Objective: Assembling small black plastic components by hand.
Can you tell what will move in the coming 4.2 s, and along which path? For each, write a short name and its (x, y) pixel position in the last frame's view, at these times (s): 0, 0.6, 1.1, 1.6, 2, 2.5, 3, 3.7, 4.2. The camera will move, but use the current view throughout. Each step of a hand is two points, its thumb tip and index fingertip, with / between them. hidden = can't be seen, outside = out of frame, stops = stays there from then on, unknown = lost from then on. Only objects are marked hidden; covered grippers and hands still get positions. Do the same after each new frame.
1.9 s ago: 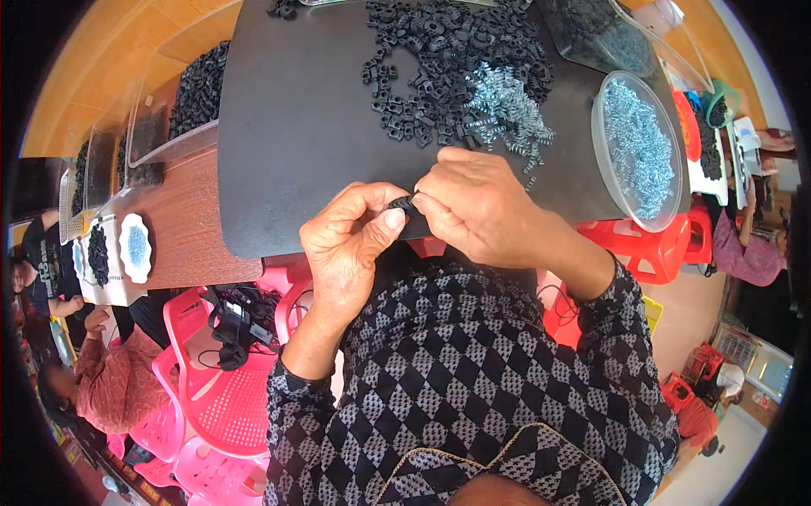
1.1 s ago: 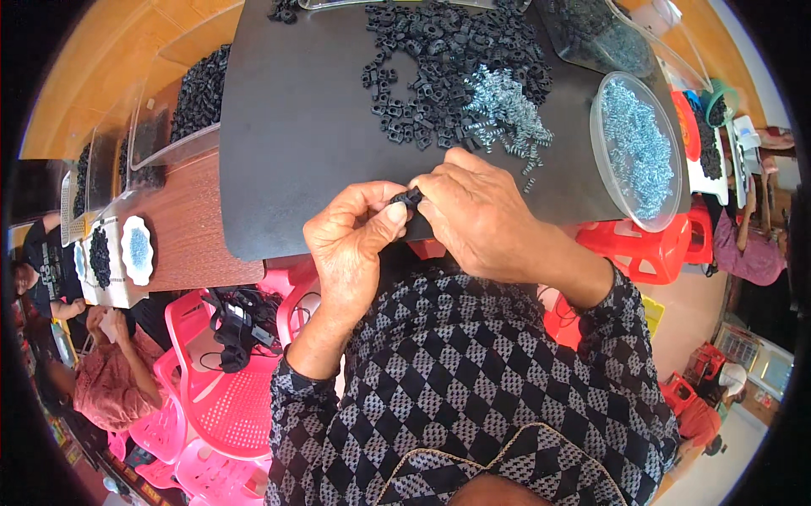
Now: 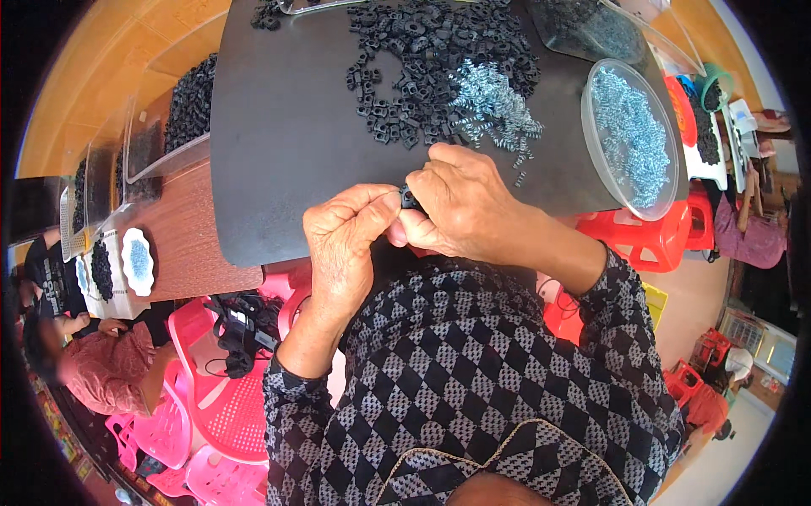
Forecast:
black plastic housing: (408, 197) outside hidden hidden hidden hidden hidden hidden hidden
black plastic housing: hidden hidden hidden (365, 48) (366, 64) (391, 135) (402, 172) (392, 196) (390, 199)
left hand: (391, 197)/(401, 195) (302, 101)/(306, 86) (351, 36)/(365, 11) (361, 59)/(367, 39) (362, 79)/(366, 56) (400, 143)/(405, 137) (382, 161)/(393, 147) (387, 200)/(387, 181) (388, 206)/(386, 186)
right hand: (408, 217)/(428, 201) outside outside (588, 0)/outside (487, 71)/(490, 48) (419, 147)/(409, 125) (424, 177)/(424, 152) (450, 157)/(445, 145) (495, 154)/(497, 143)

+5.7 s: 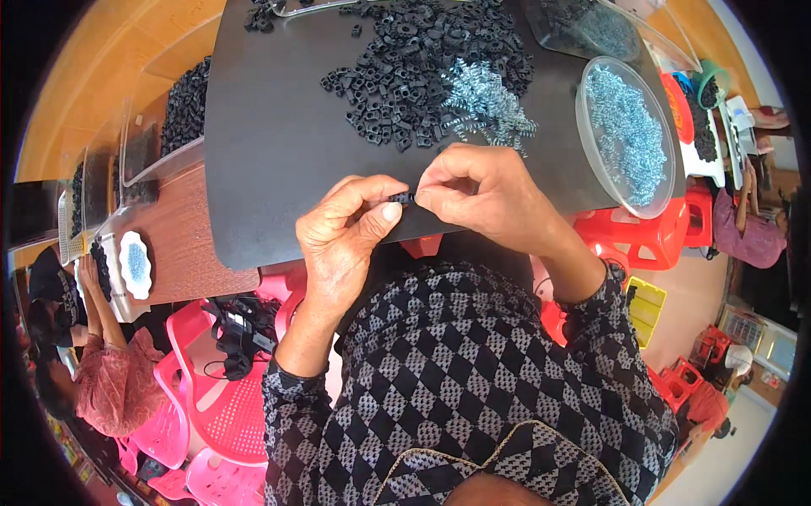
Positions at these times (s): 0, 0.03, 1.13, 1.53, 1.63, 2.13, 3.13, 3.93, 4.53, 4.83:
small black plastic plunger: (449, 148) (449, 148) (449, 148) (417, 189) (413, 195) (415, 205) (410, 200) (403, 203) (399, 204) (399, 196)
small metal spring: (412, 197) (412, 198) (395, 195) (406, 195) (404, 195) hidden hidden hidden hidden hidden
right hand: (425, 199)/(428, 195) (424, 199)/(428, 196) (463, 163)/(469, 153) (426, 184)/(435, 186) (420, 188)/(430, 191) (420, 196)/(433, 191) (424, 202)/(418, 191) (411, 222)/(425, 212) (414, 221)/(425, 212) (409, 219)/(417, 205)

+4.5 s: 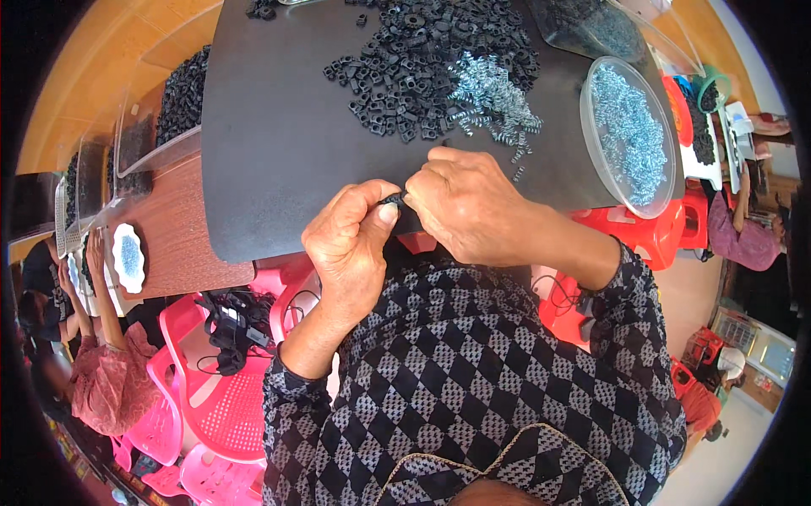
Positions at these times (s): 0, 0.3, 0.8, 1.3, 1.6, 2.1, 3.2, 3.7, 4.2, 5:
black plastic housing: (392, 200) (394, 190) (412, 184) (407, 195) (407, 184) (569, 63) hidden hidden hidden hidden
black plastic housing: hidden hidden hidden hidden hidden hidden hidden (390, 38) (374, 128) (406, 164)
left hand: (390, 203)/(389, 189) (391, 196)/(387, 181) (398, 183)/(399, 173) (395, 190)/(400, 191) (394, 182)/(403, 183) (359, 180)/(363, 169) (400, 30)/(390, 11) (390, 48)/(384, 30) (381, 142)/(374, 111) (397, 162)/(394, 144)
right hand: (418, 214)/(431, 204) (414, 211)/(423, 197) (413, 196)/(412, 154) (405, 217)/(426, 195) (410, 204)/(418, 178) (559, 77)/(565, 47) (576, 61)/(575, 40) (544, 95)/(542, 75) (495, 132)/(489, 113) (420, 176)/(429, 162)

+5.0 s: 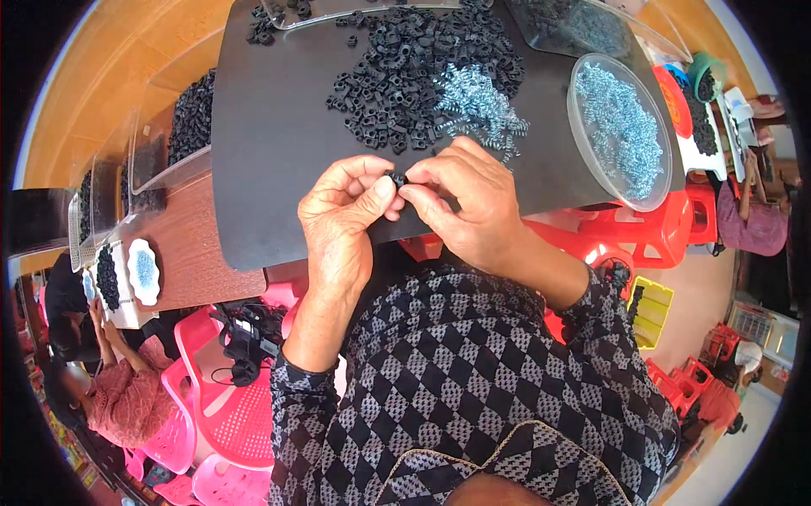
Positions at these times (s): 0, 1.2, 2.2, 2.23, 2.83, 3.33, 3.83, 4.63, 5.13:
black plastic housing: (397, 180) (395, 204) (383, 145) (381, 146) (370, 140) (367, 137) (377, 148) (371, 148) (353, 141)
small metal spring: hidden hidden (396, 160) (395, 161) (386, 166) (386, 171) (391, 170) (385, 181) (373, 167)
small metal spring: hidden hidden (400, 160) (398, 161) (392, 166) (392, 171) (396, 172) (392, 179) (396, 174)
left hand: (388, 178)/(385, 162) (392, 210)/(387, 193) (383, 150)/(375, 136) (379, 149)/(372, 136) (374, 147)/(358, 135) (374, 144)/(356, 134) (380, 158)/(370, 146) (377, 151)/(372, 148) (364, 144)/(360, 140)
right hand: (411, 190)/(416, 176) (458, 146)/(464, 139) (409, 164)/(411, 160) (407, 163)/(411, 158) (404, 171)/(411, 165) (405, 177)/(412, 169) (407, 172)/(412, 166) (406, 178)/(410, 173) (414, 175)/(411, 166)

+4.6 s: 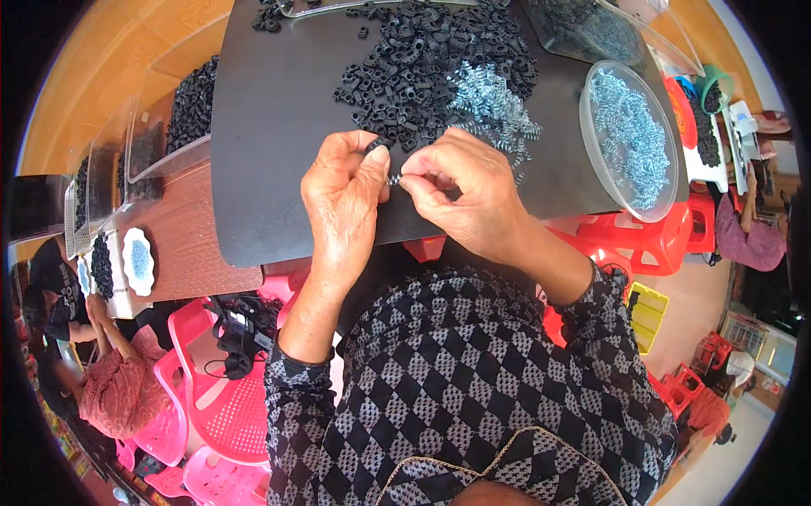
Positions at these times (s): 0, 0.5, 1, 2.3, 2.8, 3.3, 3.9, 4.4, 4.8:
black plastic housing: (376, 145) (358, 138) (358, 143) (387, 186) (370, 197) (389, 190) (386, 185) (385, 180) (387, 196)
small black plastic plunger: (449, 155) (449, 155) (449, 155) (449, 155) (449, 155) (435, 171) (410, 189) (404, 192) (403, 211)
small metal spring: (390, 181) (377, 166) (380, 169) hidden (375, 197) (395, 188) (391, 183) (389, 177) (390, 194)
small metal spring: (397, 180) (402, 174) hidden (419, 152) stops
left hand: (383, 149)/(377, 145) (369, 141)/(365, 136) (367, 147)/(360, 137) (389, 189)/(389, 178) (366, 204)/(368, 184) (392, 200)/(391, 182) (387, 195)/(382, 173) (380, 186)/(372, 167) (386, 205)/(379, 182)
right hand: (412, 178)/(418, 174) (421, 176)/(418, 167) (424, 163)/(423, 148) (427, 214)/(411, 181) (453, 172)/(467, 156) (440, 183)/(444, 162) (420, 193)/(414, 175) (407, 207)/(412, 185) (409, 221)/(410, 204)

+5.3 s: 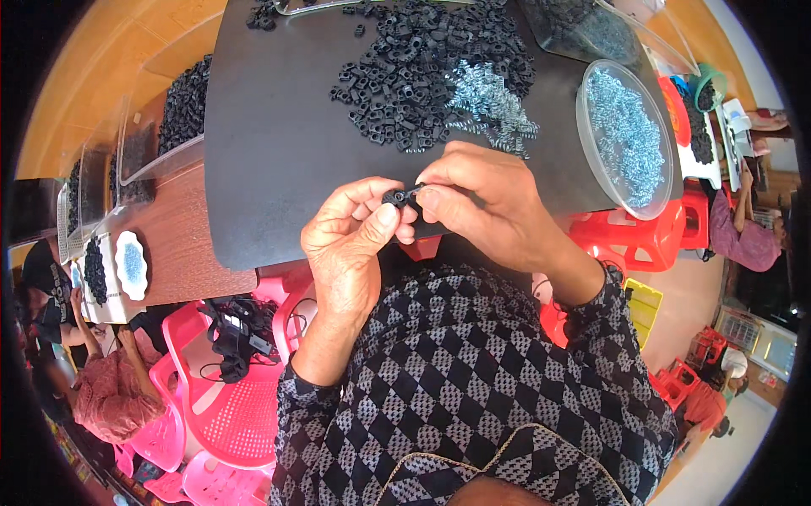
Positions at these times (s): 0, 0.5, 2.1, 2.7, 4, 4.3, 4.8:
black plastic housing: (395, 199) (399, 206) (394, 208) (417, 208) (406, 217) (542, 109) hidden
left hand: (392, 206)/(391, 183) (398, 215)/(398, 194) (399, 216)/(390, 198) (415, 223)/(414, 204) (396, 211)/(404, 211) (359, 199)/(364, 187) (383, 176)/(388, 154)
right hand: (431, 198)/(434, 197) (424, 205)/(433, 206) (413, 228)/(416, 211) (423, 223)/(415, 181) (412, 229)/(420, 208) (523, 123)/(539, 99) outside

